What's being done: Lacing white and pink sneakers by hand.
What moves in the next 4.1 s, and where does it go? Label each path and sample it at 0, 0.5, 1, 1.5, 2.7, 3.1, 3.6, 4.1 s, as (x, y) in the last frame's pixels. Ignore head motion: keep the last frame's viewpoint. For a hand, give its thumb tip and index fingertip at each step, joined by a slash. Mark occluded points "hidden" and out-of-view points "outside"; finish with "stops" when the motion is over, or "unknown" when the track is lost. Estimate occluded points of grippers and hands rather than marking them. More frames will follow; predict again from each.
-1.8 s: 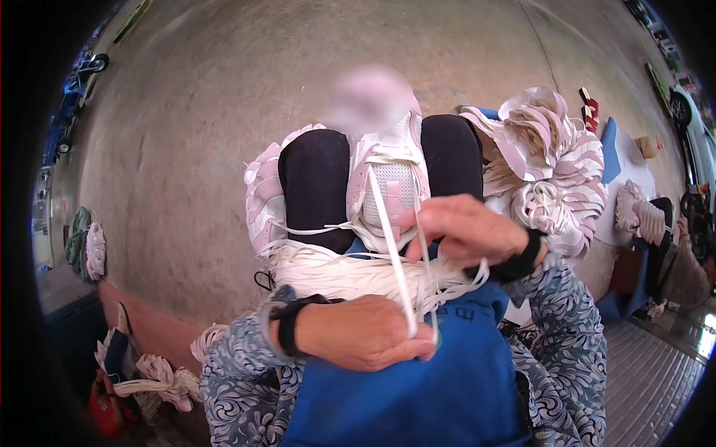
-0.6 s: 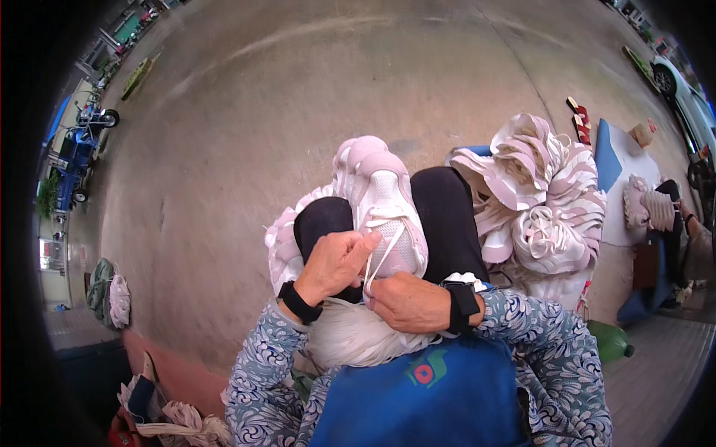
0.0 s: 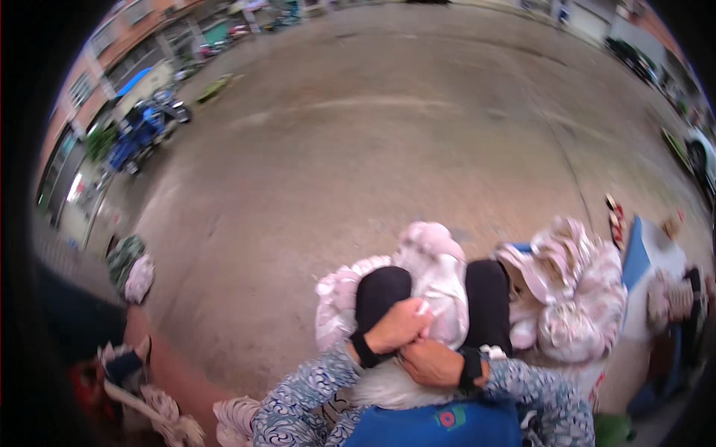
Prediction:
white flat shoelace: (428, 321) (448, 295) (450, 302) (444, 297) (439, 293) (439, 301) (443, 339) (446, 337)
left hand: (433, 312)/(428, 319) (423, 322)/(436, 282) (423, 329)/(442, 292) (417, 328)/(436, 294) (420, 328)/(436, 296) (420, 328)/(426, 297) (438, 363)/(426, 368) (474, 405)/(466, 408)
right hand: (405, 367)/(411, 365) (459, 300)/(462, 291) (456, 305)/(459, 301) (457, 316)/(454, 297) (451, 302)/(448, 294) (460, 303)/(456, 293) (468, 328)/(465, 330) (441, 344)/(427, 346)

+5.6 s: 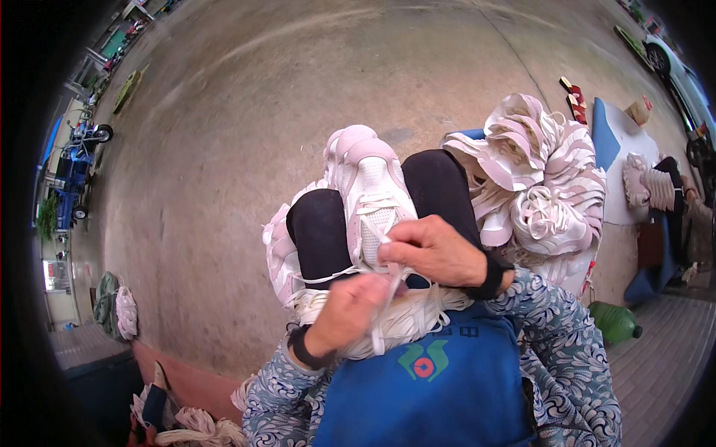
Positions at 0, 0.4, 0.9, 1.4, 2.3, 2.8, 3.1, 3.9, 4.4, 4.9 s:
white flat shoelace: (380, 240) (384, 214) (373, 217) (376, 217) stops
left hand: (382, 283)/(393, 286) (305, 274)/(317, 281) (179, 277)/(182, 278) (161, 283)/(162, 270) (337, 222)/(332, 225) (319, 238)/(326, 231) (342, 244)/(343, 244) (339, 223)/(341, 220) (343, 221)/(342, 219) (347, 220)/(345, 218)
right hand: (386, 253)/(394, 258) (467, 186)/(460, 206) (490, 202)/(486, 205) (441, 201)/(434, 193) (451, 216)/(450, 217) (439, 264)/(441, 257) (443, 273)/(449, 269) (454, 241)/(446, 226) (438, 224)/(441, 221) (419, 212)/(421, 209)

